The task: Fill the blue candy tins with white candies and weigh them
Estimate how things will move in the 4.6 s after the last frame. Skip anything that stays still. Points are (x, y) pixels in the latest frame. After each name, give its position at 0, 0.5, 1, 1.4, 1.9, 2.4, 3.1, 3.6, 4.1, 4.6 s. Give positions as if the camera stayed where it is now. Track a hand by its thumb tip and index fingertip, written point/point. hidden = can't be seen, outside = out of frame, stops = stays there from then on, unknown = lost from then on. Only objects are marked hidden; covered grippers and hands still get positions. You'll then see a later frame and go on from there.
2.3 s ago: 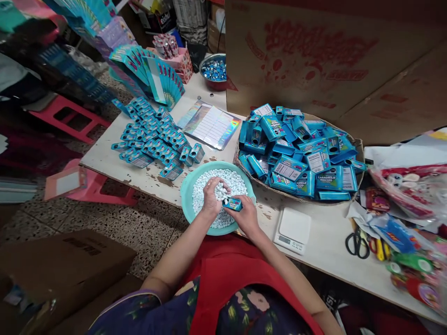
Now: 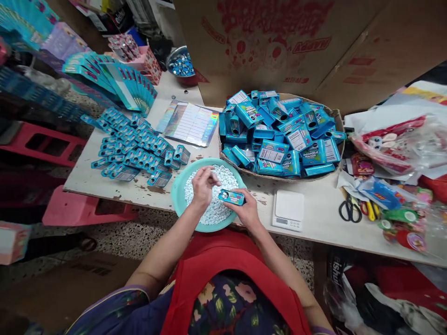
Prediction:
blue candy tin: (231, 197) (238, 195) (213, 172) (216, 145) (221, 193) (223, 191) (224, 191) (224, 192) (252, 198) (313, 216)
handful of white candies: hidden hidden hidden (195, 193) (204, 185) (209, 186) (214, 182) hidden hidden hidden
left hand: (209, 169)/(213, 170) (225, 194)/(223, 191) (199, 184)/(201, 186) (195, 183)/(197, 184) (197, 172)/(202, 177) (205, 169)/(209, 178) (214, 171)/(213, 174) (213, 171)/(214, 173) (208, 186)/(207, 184) (219, 179)/(220, 175)
right hand: (224, 202)/(231, 192) (231, 201)/(235, 190) (207, 180)/(213, 168) (207, 153)/(215, 141) (218, 197)/(220, 188) (218, 197)/(220, 187) (218, 197)/(220, 187) (217, 197)/(220, 188) (246, 207)/(252, 193) (310, 216)/(319, 215)

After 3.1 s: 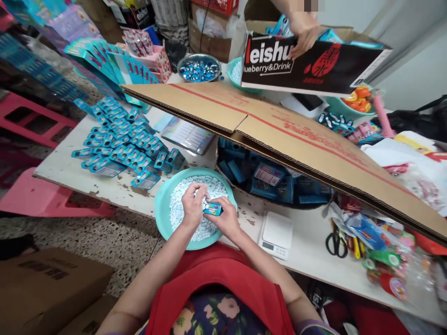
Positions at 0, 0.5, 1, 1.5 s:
blue candy tin: (213, 208) (213, 210) (242, 222) (302, 249)
left hand: (206, 186)/(205, 189) (205, 187)/(205, 189) (197, 200)/(196, 196) (209, 194)/(211, 189)
right hand: (206, 213)/(209, 203) (204, 215)/(209, 205) (234, 232)/(242, 216) (298, 249)/(308, 249)

